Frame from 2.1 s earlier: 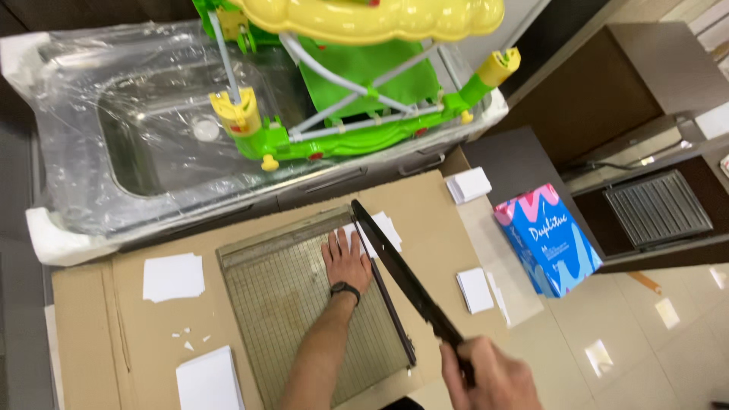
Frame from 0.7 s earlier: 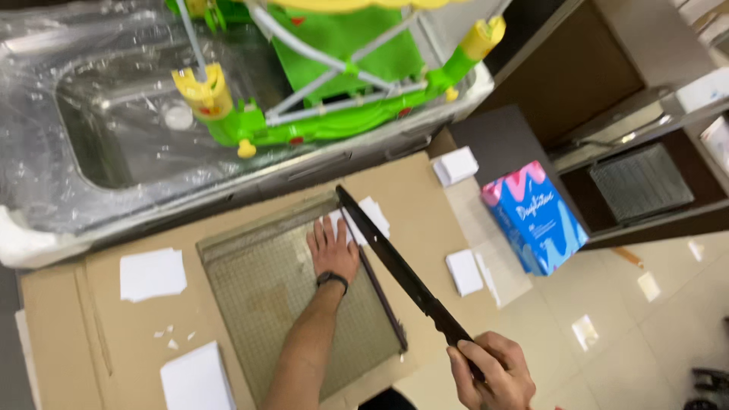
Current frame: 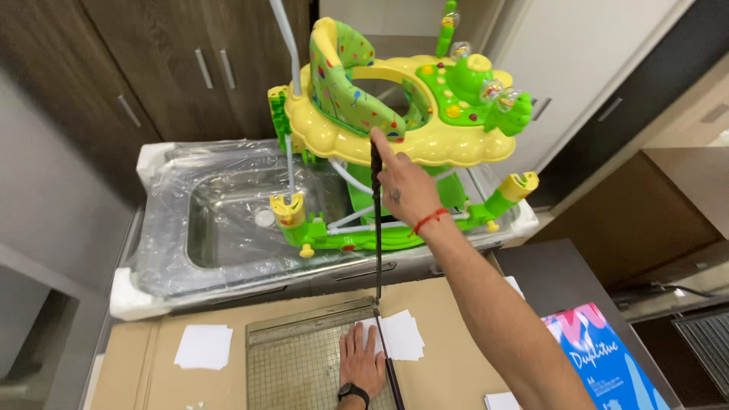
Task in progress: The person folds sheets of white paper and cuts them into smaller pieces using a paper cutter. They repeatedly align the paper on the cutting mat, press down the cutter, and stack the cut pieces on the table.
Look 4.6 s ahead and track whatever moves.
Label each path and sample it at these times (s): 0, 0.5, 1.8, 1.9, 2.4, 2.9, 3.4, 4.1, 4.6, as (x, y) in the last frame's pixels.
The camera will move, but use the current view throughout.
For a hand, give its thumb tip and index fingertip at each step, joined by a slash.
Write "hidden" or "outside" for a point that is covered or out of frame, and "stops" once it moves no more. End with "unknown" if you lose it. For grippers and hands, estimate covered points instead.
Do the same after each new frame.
black paper cutter blade arm: (377, 216) (375, 246) stops
bunch of small white paper pieces: (395, 336) (397, 339) (397, 339) (397, 339) (407, 345) outside outside outside outside
left hand: (382, 350)/(373, 324) (356, 355)/(355, 332) (371, 348)/(366, 331) (378, 343)/(374, 333) (421, 359)/(412, 316) outside outside outside outside
right hand: (382, 176)/(373, 130) (390, 188)/(394, 147) outside outside outside outside outside outside outside

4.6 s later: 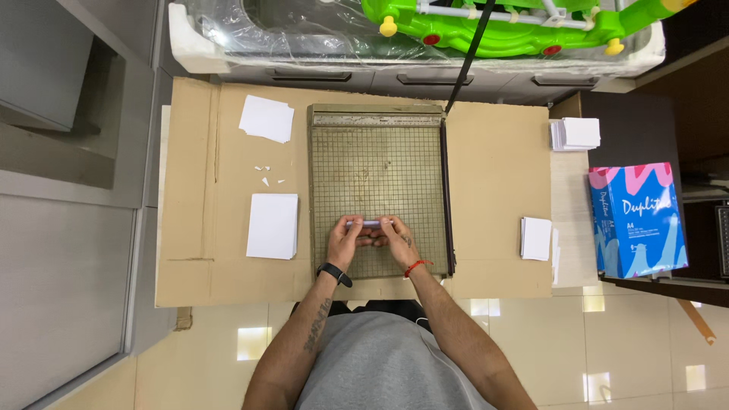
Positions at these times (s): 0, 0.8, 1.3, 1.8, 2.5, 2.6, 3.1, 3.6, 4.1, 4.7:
bunch of small white paper pieces: (370, 223) (372, 224) (492, 245) (528, 241) hidden hidden hidden hidden hidden hidden
stack of small white paper cards: (535, 239) (535, 239) (535, 239) (535, 239) (544, 276) (540, 291) (519, 252) (377, 225) (371, 224) (367, 220)
left hand: (360, 217)/(364, 218) (363, 228)/(359, 224) (490, 233)/(492, 226) (528, 230)/(533, 222) (536, 269)/(537, 254) (535, 284)/(539, 269) (495, 252)/(490, 238) (363, 233)/(360, 216) (361, 230)/(363, 217) (364, 226)/(365, 211)
right hand: (385, 216)/(375, 218) (384, 231)/(384, 226) (497, 253)/(497, 252) (534, 253)/(527, 264) (545, 296)/(534, 299) (540, 307)/(534, 307) (531, 265)/(533, 255) (394, 223)/(387, 209) (380, 225)/(374, 214) (377, 221)/(371, 209)

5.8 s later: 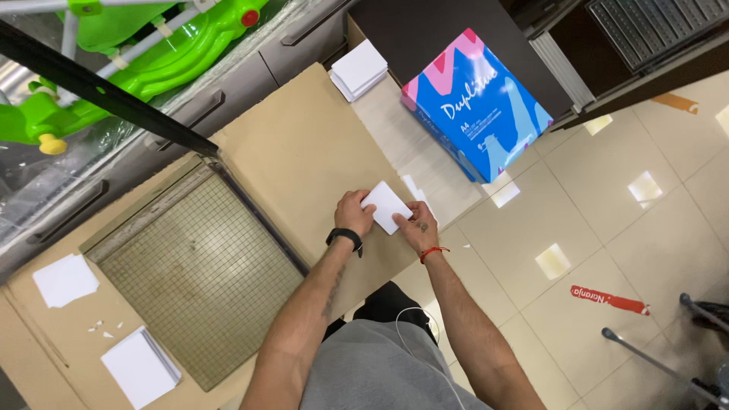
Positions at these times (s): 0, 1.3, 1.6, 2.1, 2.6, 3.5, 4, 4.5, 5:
left hand: (374, 206)/(370, 193) (312, 276)/(277, 258) (294, 344)/(263, 300) outside (150, 405)/(110, 400) (148, 392)/(128, 398) (155, 390)/(130, 396) stops
right hand: (392, 216)/(404, 208) (294, 326)/(250, 296) (251, 385)/(196, 365) (169, 385)/(167, 375) (156, 393)/(144, 373) (150, 397)/(130, 375) (148, 388)/(131, 367) (142, 384)/(137, 359) (138, 388)/(134, 363)

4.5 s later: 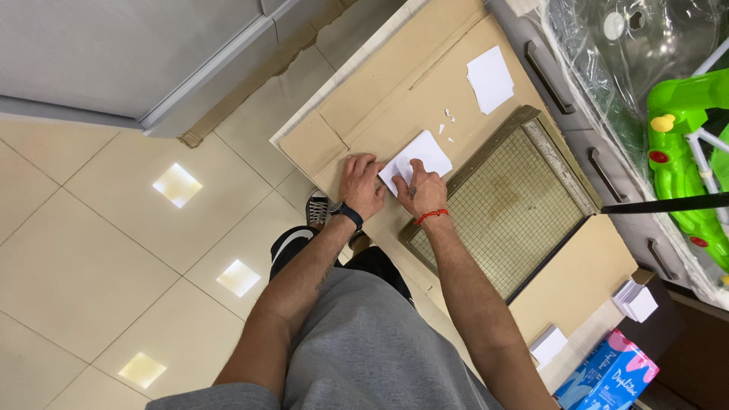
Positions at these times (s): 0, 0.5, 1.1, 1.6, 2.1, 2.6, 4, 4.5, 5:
thin bunch of white paper sheets: hidden hidden hidden (406, 167) (443, 192) (468, 252) (483, 260) (523, 268) (564, 239)
left hand: (382, 187)/(383, 165) (383, 187)/(384, 166) (381, 185)/(384, 167) (376, 181)/(390, 169) (402, 181)/(397, 147) (452, 236)/(461, 234) (477, 254)/(460, 246) (516, 272)/(515, 258) (552, 238)/(564, 219)
right hand: (395, 178)/(410, 163) (395, 178)/(411, 165) (394, 179)/(410, 165) (387, 186)/(406, 169) (441, 199)/(444, 197) (479, 267)/(485, 260) (526, 300)/(527, 298) (522, 282)/(517, 284) (564, 254)/(560, 255)

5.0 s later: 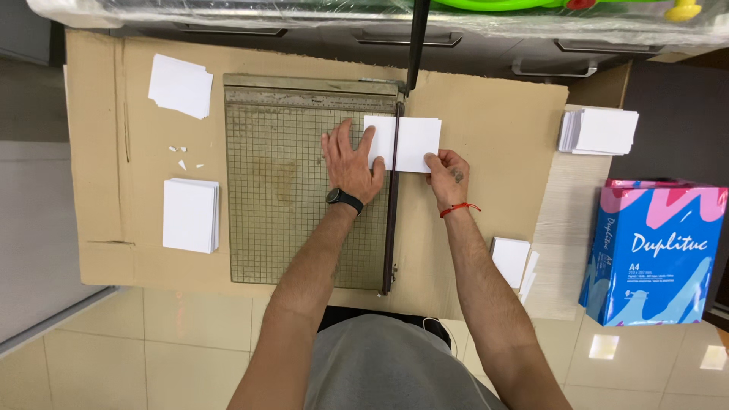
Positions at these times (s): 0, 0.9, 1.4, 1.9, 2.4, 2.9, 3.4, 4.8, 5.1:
black paper cutter blade arm: (417, 41) (417, 41) (417, 41) (417, 41) (417, 41) outside (417, 135) (397, 246) (438, 162)
thin bunch of white paper sheets: (402, 143) (404, 142) (402, 141) (401, 143) (400, 142) (386, 149) (394, 147) (403, 155) (400, 153)
left hand: (379, 158)/(372, 128) (382, 155)/(375, 124) (384, 156)/(383, 124) (386, 157)/(392, 124) (384, 155)/(389, 124) (378, 159)/(371, 123) (382, 161)/(381, 124) stops
right hand: (426, 155)/(426, 158) (426, 153)/(428, 153) (429, 152)/(432, 152) (450, 177)/(452, 175) (440, 43)/(449, 6) outside (381, 135)/(443, 174) (374, 382)/(383, 363) (408, 210)/(456, 212)

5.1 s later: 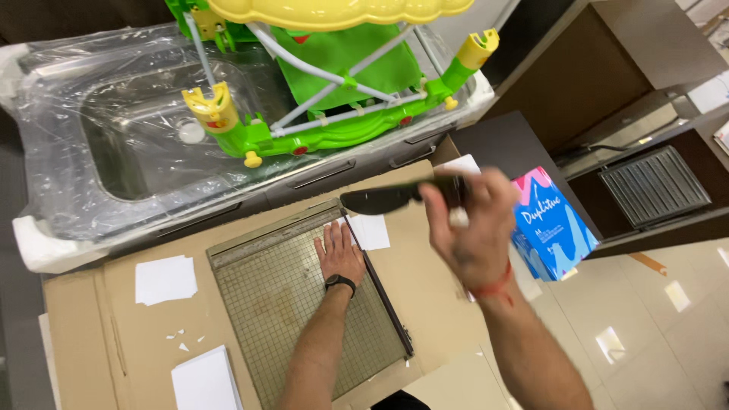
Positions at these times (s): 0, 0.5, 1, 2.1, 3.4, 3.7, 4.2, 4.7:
black paper cutter blade arm: (404, 196) (350, 103) (338, 92) (343, 141) stops
left hand: (356, 245)/(345, 222) (357, 242)/(344, 221) (345, 245)/(333, 225) (348, 244)/(337, 230) (302, 409)/outside outside outside outside
right hand: (417, 190)/(437, 175) (361, 50)/outside (348, 24)/outside (388, 232)/(387, 235) (313, 385)/(318, 377) outside outside/(210, 408) outside/(210, 403)

